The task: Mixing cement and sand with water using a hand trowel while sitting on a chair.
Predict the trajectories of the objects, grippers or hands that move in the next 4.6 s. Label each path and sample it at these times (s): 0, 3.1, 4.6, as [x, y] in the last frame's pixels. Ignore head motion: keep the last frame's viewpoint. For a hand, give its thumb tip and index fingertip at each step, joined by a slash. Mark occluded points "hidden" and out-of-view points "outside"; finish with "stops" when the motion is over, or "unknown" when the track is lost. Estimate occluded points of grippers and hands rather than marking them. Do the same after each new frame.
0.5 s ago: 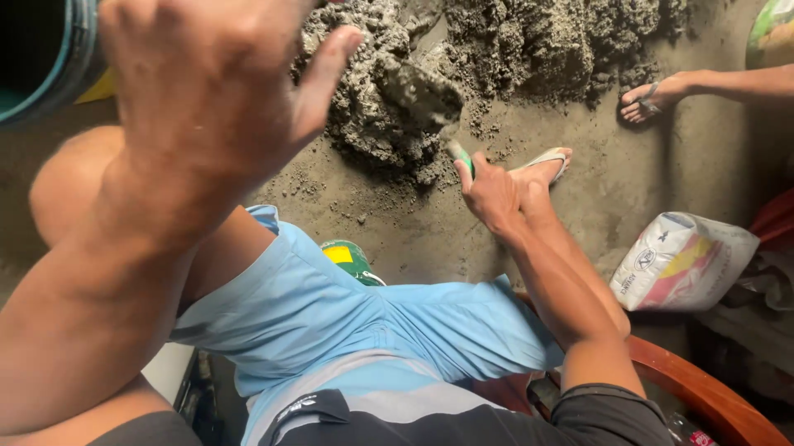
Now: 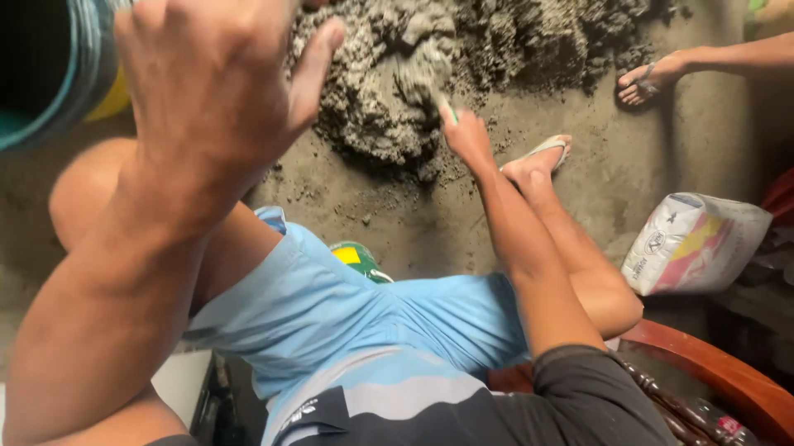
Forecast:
hand trowel with green handle: [439, 99] [409, 148] [420, 125]
right hand: [443, 100]/[455, 133] [407, 177]/[421, 177] [420, 133]/[427, 163]

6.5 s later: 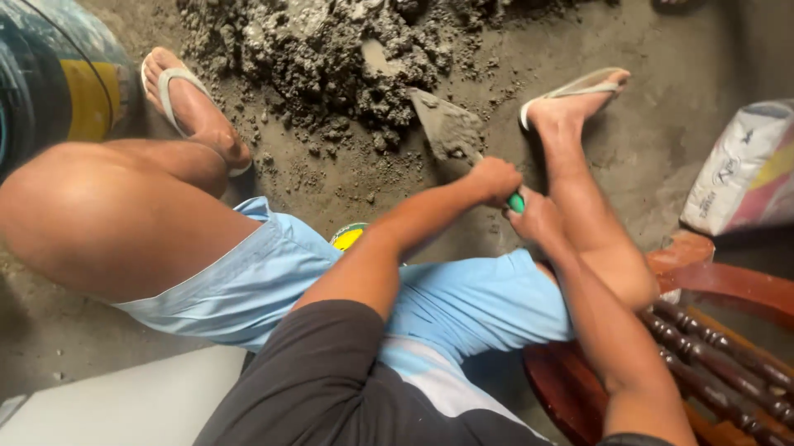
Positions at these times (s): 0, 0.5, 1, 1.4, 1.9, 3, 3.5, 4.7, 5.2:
hand trowel with green handle: [465, 146] [389, 64] [457, 74] outside [391, 63] [395, 97] [336, 83] [392, 92] [438, 93]
left hand: [506, 198]/[506, 189] [427, 92]/[425, 94] [509, 107]/[516, 92] [462, 34]/[453, 34] [442, 74]/[437, 78] [434, 131]/[429, 134] [386, 131]/[392, 121] [419, 136]/[410, 145] [439, 149]/[438, 146]
right hand: [504, 213]/[515, 193] [436, 119]/[445, 116] [518, 137]/[525, 99] [469, 47]/[463, 47] [451, 92]/[452, 89] [430, 162]/[437, 146] [386, 147]/[394, 142] [418, 149]/[418, 162] [449, 143]/[427, 167]

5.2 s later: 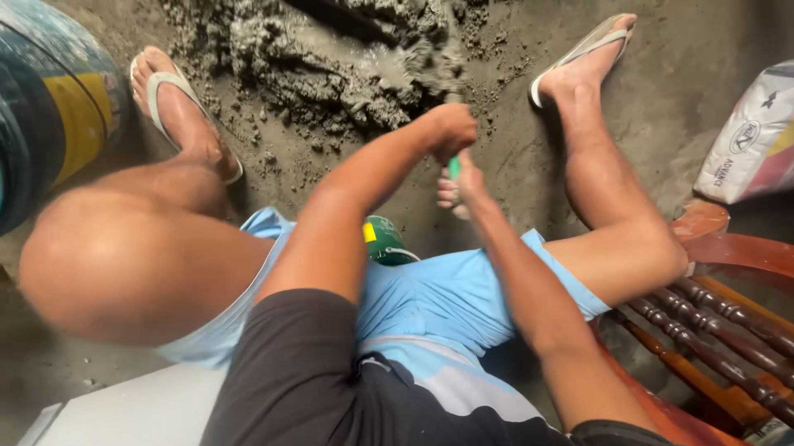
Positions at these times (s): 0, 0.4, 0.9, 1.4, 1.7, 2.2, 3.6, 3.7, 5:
hand trowel with green handle: [453, 95] [386, 131] [396, 159] [429, 91] [367, 136] [324, 92] [447, 93] [442, 82] [383, 66]
left hand: [455, 153]/[453, 149] [429, 170]/[425, 168] [454, 175]/[448, 177] [452, 147]/[451, 143] [436, 175]/[432, 180] [363, 136]/[351, 136] [478, 150]/[469, 153] [467, 130]/[457, 135] [426, 98]/[418, 99]
right hand: [466, 151]/[443, 174] [428, 194]/[455, 207] [463, 186]/[472, 182] [437, 171]/[455, 172] [437, 196]/[445, 194] [358, 158]/[366, 162] [479, 155]/[462, 185] [461, 137]/[444, 162] [427, 132]/[429, 133]

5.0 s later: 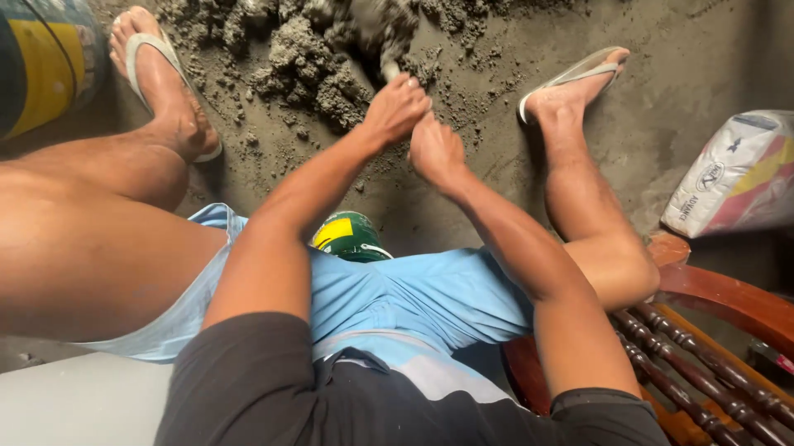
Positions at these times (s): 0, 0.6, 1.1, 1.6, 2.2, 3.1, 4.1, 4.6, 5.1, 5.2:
hand trowel with green handle: [390, 68] [473, 23] outside [416, 75] [352, 99] [365, 137] [379, 82] [366, 135] [344, 139] [343, 138]
left hand: [427, 104]/[420, 105] [510, 66]/[504, 69] [421, 9]/[422, 1] [462, 110]/[467, 102] [394, 134]/[383, 140] [402, 174]/[394, 175] [402, 154]/[435, 126] unknown
right hand: [424, 137]/[426, 138] [504, 85]/[511, 80] [440, 5]/[434, 6] [488, 119]/[487, 116] [385, 175]/[392, 156] [408, 195]/[417, 183] [389, 168]/[392, 178] [372, 183]/[398, 195] [376, 172]/[384, 176] [372, 172]/[380, 176]

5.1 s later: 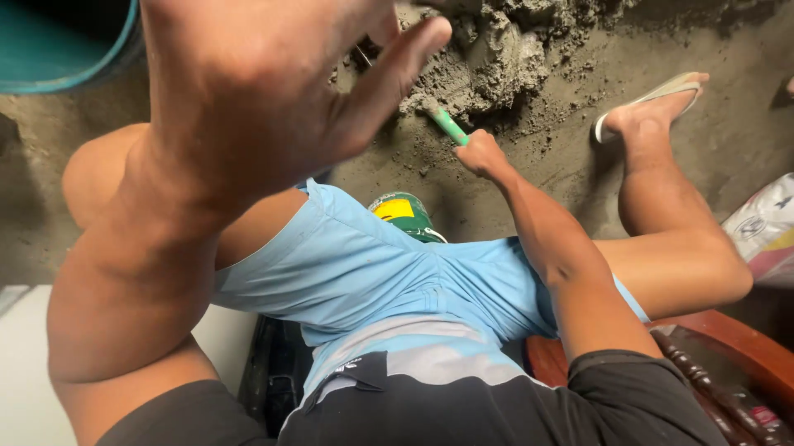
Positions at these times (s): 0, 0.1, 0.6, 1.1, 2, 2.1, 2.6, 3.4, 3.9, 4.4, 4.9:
hand trowel with green handle: [434, 111] [435, 111] [426, 127] [418, 143] [359, 90] [377, 46] [453, 79] [447, 66] [558, 90] [523, 33] outside
left hand: [442, 24]/[395, 18] [441, 38]/[397, 34] [476, 118]/[458, 108] [448, 132]/[428, 139] [335, 172]/[317, 166] [353, 172]/[330, 160] [386, 228]/[369, 218] [448, 155]/[422, 165] [471, 56]/[448, 73] [466, 32]/[442, 33] [512, 57]/[488, 55]
right hand: [459, 152]/[464, 157] [456, 151]/[462, 157] [434, 149]/[437, 157] [419, 155]/[422, 162] [339, 112]/[342, 121] [353, 67]/[353, 71] [424, 106]/[436, 116] [422, 78]/[437, 89] [570, 93]/[545, 122] [533, 37]/[521, 69] [576, 10]/outside

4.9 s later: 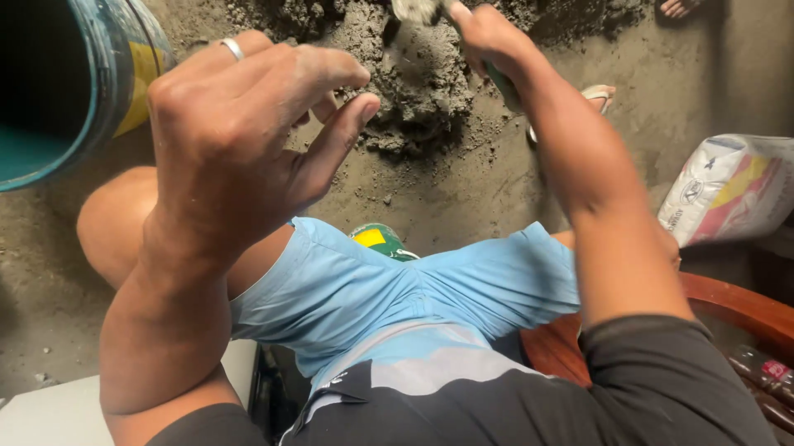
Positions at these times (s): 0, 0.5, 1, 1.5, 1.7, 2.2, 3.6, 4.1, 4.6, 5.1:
hand trowel with green handle: [444, 10] [497, 85] [476, 166] [454, 97] [451, 125] [473, 117] [448, 104] [458, 74] [524, 140] [441, 81]
left hand: [373, 75]/[358, 78] [409, 56]/[396, 71] [477, 73]/[453, 81] [432, 59]/[419, 76] [445, 55]/[437, 64] [438, 49]/[402, 63] [467, 57]/[450, 63] [469, 57]/[453, 59] [498, 66]/[473, 72] [441, 85]/[427, 88]
right hand: [471, 37]/[445, 24] [498, 107]/[526, 126] [469, 184]/[483, 194] [478, 124]/[472, 127] [475, 153]/[471, 148] [476, 156]/[484, 164] [455, 110]/[469, 137] [467, 74]/[455, 104] [589, 117]/[572, 116] [449, 127]/[449, 119]

